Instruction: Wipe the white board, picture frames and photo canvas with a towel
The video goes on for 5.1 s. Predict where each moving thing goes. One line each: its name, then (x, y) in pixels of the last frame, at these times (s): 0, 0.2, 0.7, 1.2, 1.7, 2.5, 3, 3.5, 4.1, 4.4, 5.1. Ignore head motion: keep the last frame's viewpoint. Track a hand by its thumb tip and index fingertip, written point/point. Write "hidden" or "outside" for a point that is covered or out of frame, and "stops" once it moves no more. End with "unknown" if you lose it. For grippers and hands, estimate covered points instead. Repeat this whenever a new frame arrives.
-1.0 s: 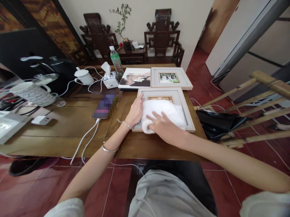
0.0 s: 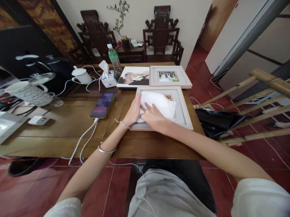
white fluffy towel: (156, 105) (156, 95) (151, 88) (189, 90) (195, 105) (190, 115) (183, 107) (178, 100) (184, 124) (177, 103) (179, 122)
left hand: (138, 98)/(143, 93) (145, 102)/(144, 94) (139, 110)/(149, 106) (139, 110)/(148, 105) (142, 108)/(148, 102) stops
right hand: (147, 118)/(143, 118) (150, 103)/(143, 103) (144, 97)/(142, 98) (184, 97)/(179, 101) (194, 114)/(183, 116) (190, 122)/(179, 124) (177, 115)/(172, 118) (172, 108)/(166, 108) (176, 137)/(172, 143) (171, 113)/(165, 113) (176, 134)/(168, 140)

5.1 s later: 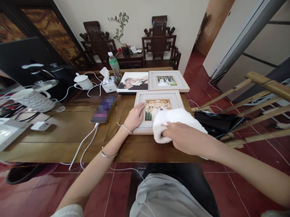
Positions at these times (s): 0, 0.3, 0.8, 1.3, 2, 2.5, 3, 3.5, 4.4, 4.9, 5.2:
white fluffy towel: (178, 125) (174, 97) (174, 123) (167, 92) (161, 116) (153, 91) (188, 90) (195, 109) (183, 119) (193, 123) (194, 109)
right hand: (175, 137)/(168, 142) (170, 106)/(162, 105) (168, 134)/(164, 140) (162, 101)/(156, 100) (158, 126)/(151, 129) (149, 98)/(144, 99) (183, 96)/(176, 96) (193, 117)/(184, 120) (173, 130)/(168, 133) (178, 133)/(174, 133) (193, 119)/(184, 120)

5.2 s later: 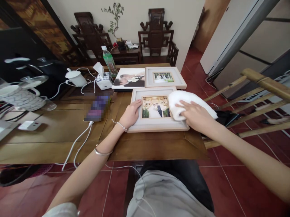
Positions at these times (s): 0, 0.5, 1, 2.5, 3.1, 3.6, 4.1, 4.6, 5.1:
white fluffy towel: (191, 106) (174, 88) (181, 127) (170, 90) (171, 115) (169, 97) (165, 109) (165, 105) (164, 105)
right hand: (190, 116)/(181, 117) (170, 94)/(165, 93) (173, 141)/(171, 147) (167, 99)/(160, 98) (170, 125)/(159, 126) (165, 108)/(157, 106) (162, 119)/(152, 119) (161, 114)/(153, 114) (162, 115)/(150, 113)

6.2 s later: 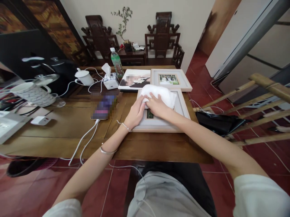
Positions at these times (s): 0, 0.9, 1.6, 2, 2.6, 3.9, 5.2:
white fluffy towel: (158, 97) (171, 122) (183, 122) (191, 125) (187, 98) (188, 93) (186, 122)
left hand: (145, 103)/(146, 96) (145, 105)/(147, 103) (143, 108)/(148, 103) (140, 110)/(147, 104) stops
right hand: (152, 106)/(144, 104) (159, 134)/(157, 132) (172, 135)/(167, 134) (178, 136)/(175, 136) (185, 107)/(175, 106) (185, 99)/(180, 102) (184, 132)/(175, 137)

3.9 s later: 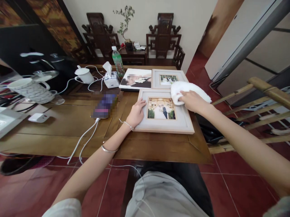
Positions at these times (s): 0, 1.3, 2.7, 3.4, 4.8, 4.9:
white fluffy towel: (189, 94) (187, 123) (177, 105) (177, 126) (172, 98) (172, 92)
right hand: (186, 100)/(181, 103) (184, 133)/(176, 138) (174, 115)/(164, 112) (177, 138)/(165, 141) (169, 108)/(158, 105) (169, 103)/(159, 100)

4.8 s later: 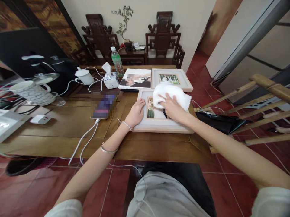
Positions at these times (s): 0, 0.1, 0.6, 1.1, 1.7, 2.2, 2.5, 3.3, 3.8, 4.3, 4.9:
white fluffy towel: (171, 98) (172, 92) (168, 123) (162, 94) (160, 120) (176, 123) (165, 123) (151, 92) (176, 90) (183, 96) (192, 105)
left hand: (142, 108)/(148, 103) (142, 108)/(148, 103) (142, 108)/(148, 103) (144, 104)/(146, 97) (143, 101)/(146, 96) (149, 105)/(148, 99) (147, 103)/(147, 99) (145, 110)/(152, 108) (140, 112)/(151, 108) (141, 111)/(150, 105) (142, 108)/(147, 102)
right hand: (169, 108)/(158, 105) (168, 103)/(159, 100) (169, 135)/(155, 137) (154, 102)/(148, 102) (152, 132)/(146, 135) (164, 135)/(158, 134) (157, 135)/(151, 136) (147, 99)/(141, 99) (170, 98)/(166, 99) unknown

